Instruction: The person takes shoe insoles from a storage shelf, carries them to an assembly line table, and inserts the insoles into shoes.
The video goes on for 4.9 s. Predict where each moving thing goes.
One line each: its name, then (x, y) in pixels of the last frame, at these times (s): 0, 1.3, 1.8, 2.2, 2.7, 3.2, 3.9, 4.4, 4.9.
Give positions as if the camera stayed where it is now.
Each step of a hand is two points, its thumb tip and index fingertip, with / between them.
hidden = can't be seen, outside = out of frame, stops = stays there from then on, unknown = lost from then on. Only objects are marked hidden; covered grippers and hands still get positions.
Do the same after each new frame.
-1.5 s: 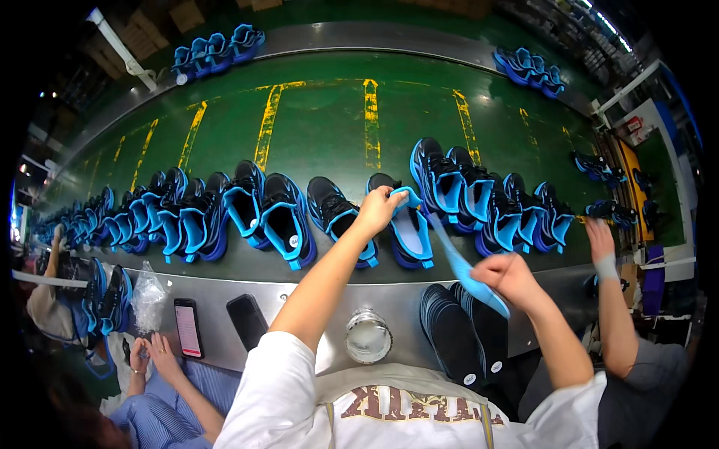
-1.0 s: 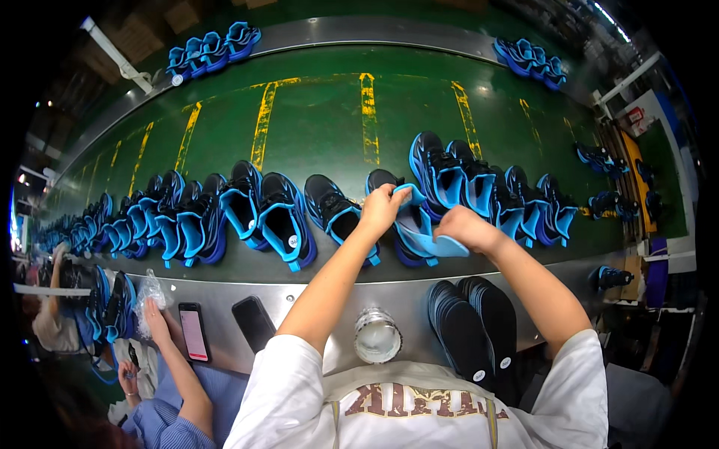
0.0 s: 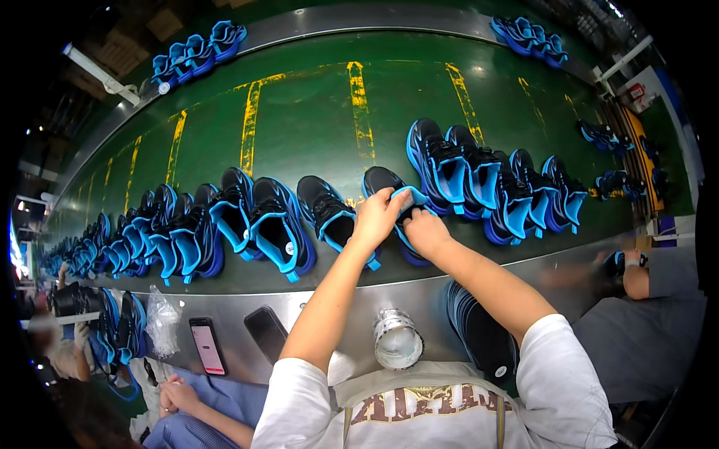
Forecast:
black and blue sneaker: (436, 166) (436, 166) (436, 166) (461, 195) (481, 203) (481, 203) (473, 191) stops
black insole with blue underside: (407, 224) (419, 238) (420, 224) (416, 232) stops
black insole with blue underside: hidden hidden hidden hidden (539, 305) (539, 300) (471, 195) (474, 200) (469, 201)
left hand: (405, 194)/(394, 198) (411, 234)/(409, 229) (401, 205)/(399, 200) (443, 307)/(433, 312) (456, 337)/(457, 327) (501, 216)/(487, 180) (474, 166)/(464, 182) (472, 170)/(459, 177) (471, 172)/(462, 188)
right hand: (412, 231)/(414, 228) (439, 284)/(440, 274) (450, 215)/(457, 187) (487, 228)/(499, 218) (513, 344)/(520, 323) (549, 338)/(560, 315) (483, 209)/(484, 207) (486, 220)/(488, 218) (477, 217)/(477, 214)

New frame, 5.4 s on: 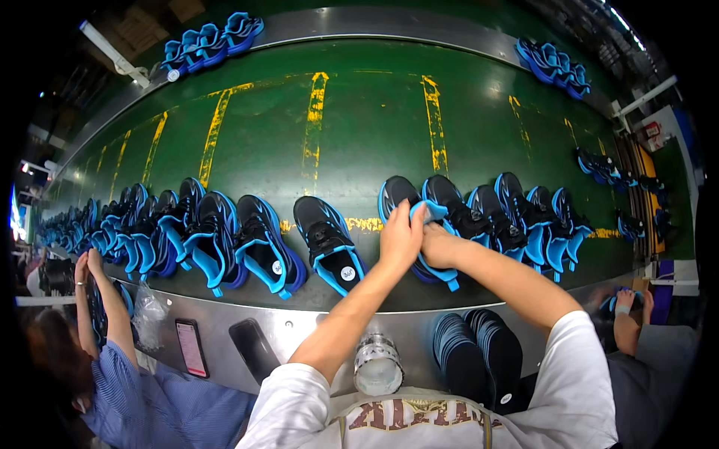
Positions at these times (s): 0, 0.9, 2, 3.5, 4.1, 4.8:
black and blue sneaker: (452, 211) (452, 211) (452, 211) (452, 231) (454, 232) (448, 232)
left hand: (423, 208)/(411, 205) (419, 206)/(414, 188) (380, 186)/(376, 182) (464, 213)/(454, 215) stops
right hand: (423, 253)/(415, 242) (430, 275)/(439, 267) (477, 315)/(483, 289) (472, 259)/(474, 263) (465, 259)/(477, 252) (460, 244)/(461, 242)

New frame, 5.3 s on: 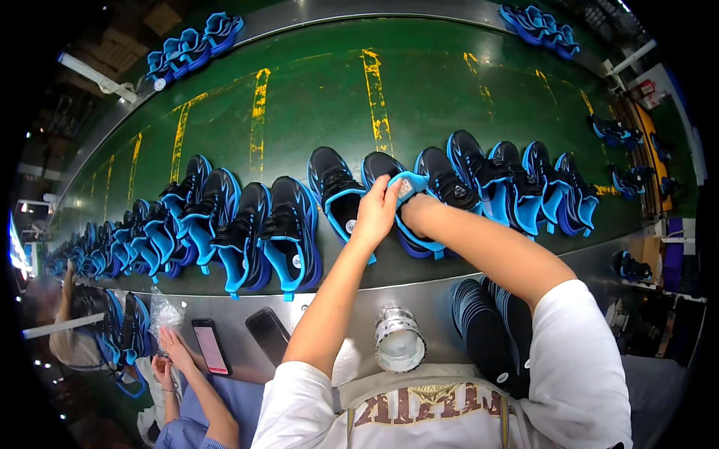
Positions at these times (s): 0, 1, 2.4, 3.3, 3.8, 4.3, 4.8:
black and blue sneaker: (401, 202) (437, 216) (421, 220) (448, 202) (438, 197) (437, 219) (434, 212)
black and blue sneaker: (447, 185) (496, 170) (499, 175) stops
black insole with blue underside: (420, 219) (445, 231) (430, 233) hidden hidden (445, 231) (455, 237)
left hand: (400, 183)/(395, 188) (427, 211)/(416, 200) (452, 256)/(443, 257) (456, 197)/(447, 180) (441, 189)/(434, 179) (431, 199)/(426, 179) (492, 204)/(482, 210)
right hand: (418, 229)/(413, 218) (512, 212)/(513, 194) (465, 266)/(472, 264) (463, 258)/(452, 220) (450, 251)/(448, 210) outside (563, 374)/(577, 359)

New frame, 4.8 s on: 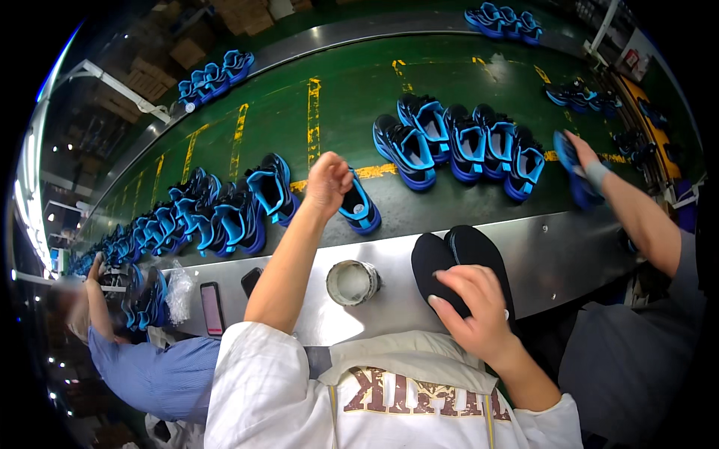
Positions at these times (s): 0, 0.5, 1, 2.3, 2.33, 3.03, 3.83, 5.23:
black and blue sneaker: (404, 152) (409, 150) (403, 159) (412, 174) (420, 172) (416, 168) (409, 160) (408, 154)
black insole with blue underside: (481, 264) (481, 264) (423, 155) hidden hidden hidden (412, 169) (418, 165)
left hand: (341, 156)/(337, 164) (414, 133)/(399, 120) (401, 124)/(395, 134) (410, 142)/(405, 155) (409, 142)/(404, 155) (430, 153)/(416, 148) (404, 144)/(384, 129) (428, 112)/(419, 116)
right hand: (439, 317)/(447, 290) (467, 318)/(484, 289) (440, 164)/(444, 164) (430, 186)/(428, 182) (432, 188)/(431, 184) (416, 182)/(404, 176) (419, 193)/(425, 187) (538, 203)/(542, 178)

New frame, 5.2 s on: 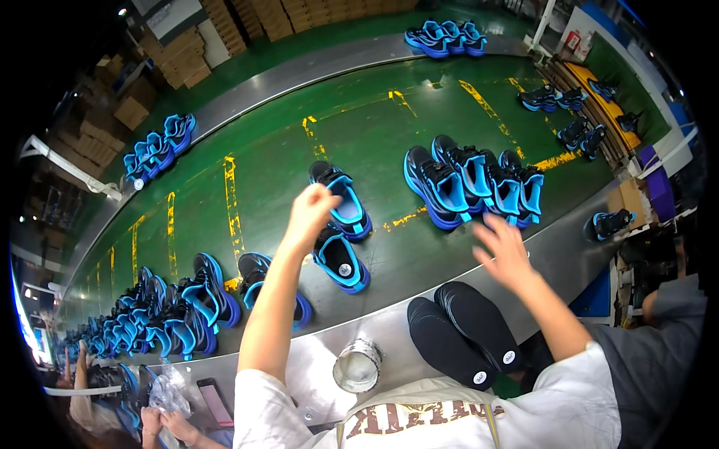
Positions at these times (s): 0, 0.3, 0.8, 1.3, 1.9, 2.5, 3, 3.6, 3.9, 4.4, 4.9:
black and blue sneaker: (342, 202) (333, 193) (391, 227) (401, 232) (396, 231) (399, 235) (395, 230) (397, 234) (401, 235) (388, 224) (394, 227)
black insole with blue underside: (480, 323) (475, 320) (470, 220) (407, 233) (405, 234) (406, 241) (411, 242) (409, 245) (412, 242) hidden hidden
left hand: (336, 201)/(327, 206) (368, 225)/(362, 226) (399, 218)/(377, 197) (389, 206)/(390, 218) (386, 207)/(391, 219) (388, 214)/(388, 222) (401, 226)/(391, 212) (383, 237)/(379, 230) (385, 230)/(382, 224) (438, 246)/(430, 246) (414, 261)/(413, 259)
right hand: (477, 257)/(478, 230) (488, 361)/(498, 331) (490, 247)/(487, 241) (413, 248)/(417, 243) (410, 247)/(411, 245) (415, 252)/(414, 249) (415, 268)/(427, 257) (435, 278)/(430, 266) (447, 272)/(442, 254) (441, 267)/(440, 254) (449, 268)/(448, 259)

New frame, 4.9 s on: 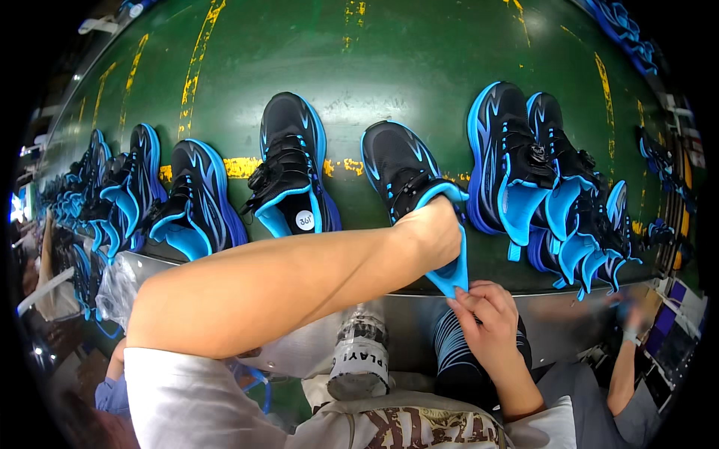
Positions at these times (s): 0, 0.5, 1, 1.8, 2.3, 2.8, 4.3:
black and blue sneaker: (508, 163) (508, 163) (504, 156) (495, 202) (503, 209) (495, 200) (493, 207)
black insole with blue underside: hidden hidden (512, 352) (508, 227) (495, 206) (483, 200) (476, 214)
left hand: (415, 252)/(415, 245) (425, 244)/(421, 237) (503, 240)/(493, 222) (522, 175)/(489, 167) (535, 178)/(492, 183) (536, 181)/(493, 186) (491, 191)/(492, 182)
right hand: (453, 303)/(461, 294) (463, 316)/(471, 297) (452, 401)/(478, 392) (540, 290)/(541, 288) (503, 263)/(514, 250) (496, 225)/(494, 218) (550, 282)/(562, 259)

